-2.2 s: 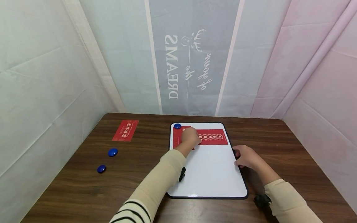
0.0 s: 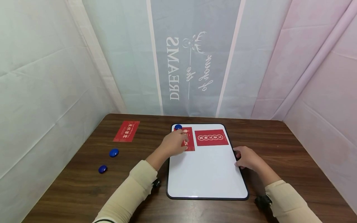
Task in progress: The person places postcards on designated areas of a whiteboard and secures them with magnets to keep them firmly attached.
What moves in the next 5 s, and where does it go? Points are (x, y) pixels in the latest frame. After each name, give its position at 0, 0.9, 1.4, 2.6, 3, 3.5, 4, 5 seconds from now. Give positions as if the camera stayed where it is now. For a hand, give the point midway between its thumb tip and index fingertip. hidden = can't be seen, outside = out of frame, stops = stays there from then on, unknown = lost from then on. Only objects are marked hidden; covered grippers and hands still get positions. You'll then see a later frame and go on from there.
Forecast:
round blue magnet: (114, 153) (114, 153) (114, 153) hidden (115, 152) (117, 151) (118, 151) (131, 147)
left hand: (191, 147) (171, 147) (159, 149) (125, 149) (119, 153) (119, 155) (120, 156) (136, 149)

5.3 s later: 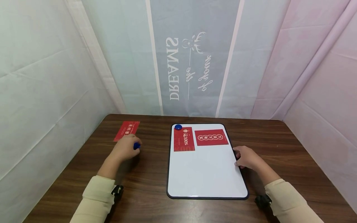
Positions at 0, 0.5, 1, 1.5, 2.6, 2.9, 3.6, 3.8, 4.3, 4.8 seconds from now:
round blue magnet: (136, 146) (144, 145) (153, 147) (163, 146) (181, 146) (186, 144) (194, 138) (197, 137) (201, 134) (201, 131)
left hand: (141, 148) (149, 147) (158, 148) (168, 149) (188, 149) (192, 148) (201, 142) (203, 141) (206, 138) (205, 136)

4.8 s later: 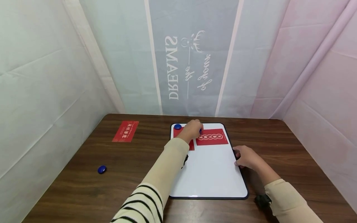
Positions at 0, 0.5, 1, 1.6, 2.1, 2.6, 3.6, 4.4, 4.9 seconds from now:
left hand: (204, 135) (204, 136) (204, 136) (200, 141) (195, 142) (183, 140) (154, 133) (136, 130) (126, 133)

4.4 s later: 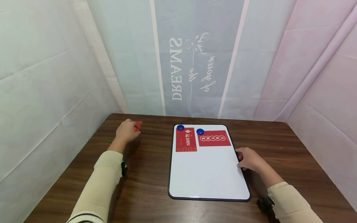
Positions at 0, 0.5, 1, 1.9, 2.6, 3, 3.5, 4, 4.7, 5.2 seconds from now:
red postcard with four large characters: (137, 127) (132, 130) (132, 130) (134, 138) (137, 137) (141, 133) (148, 131) (157, 133) (171, 139) (181, 149)
left hand: (139, 130) (129, 132) (128, 134) (130, 138) (133, 136) (135, 127) (141, 125) (152, 126) (167, 132) (180, 141)

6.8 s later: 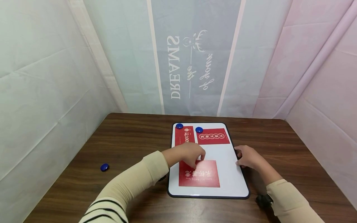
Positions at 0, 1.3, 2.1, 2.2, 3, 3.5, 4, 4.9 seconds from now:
round dark blue magnet: (105, 167) (105, 167) (105, 167) (105, 167) (105, 167) (105, 167) (107, 165) (126, 158)
left hand: (202, 168) (188, 166) (153, 158) (149, 158) (120, 164) (112, 169) (109, 170) (131, 161)

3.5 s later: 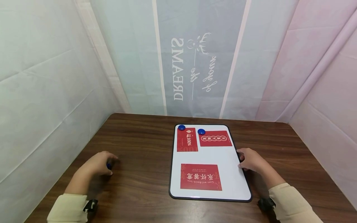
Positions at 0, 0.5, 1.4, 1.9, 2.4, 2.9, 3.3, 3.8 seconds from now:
round dark blue magnet: (109, 166) (111, 165) (129, 158) (144, 157) (158, 159) (172, 161) (183, 163) (190, 164)
left hand: (115, 169) (111, 169) (133, 161) (150, 160) (164, 163) (180, 164) (190, 169) (197, 171)

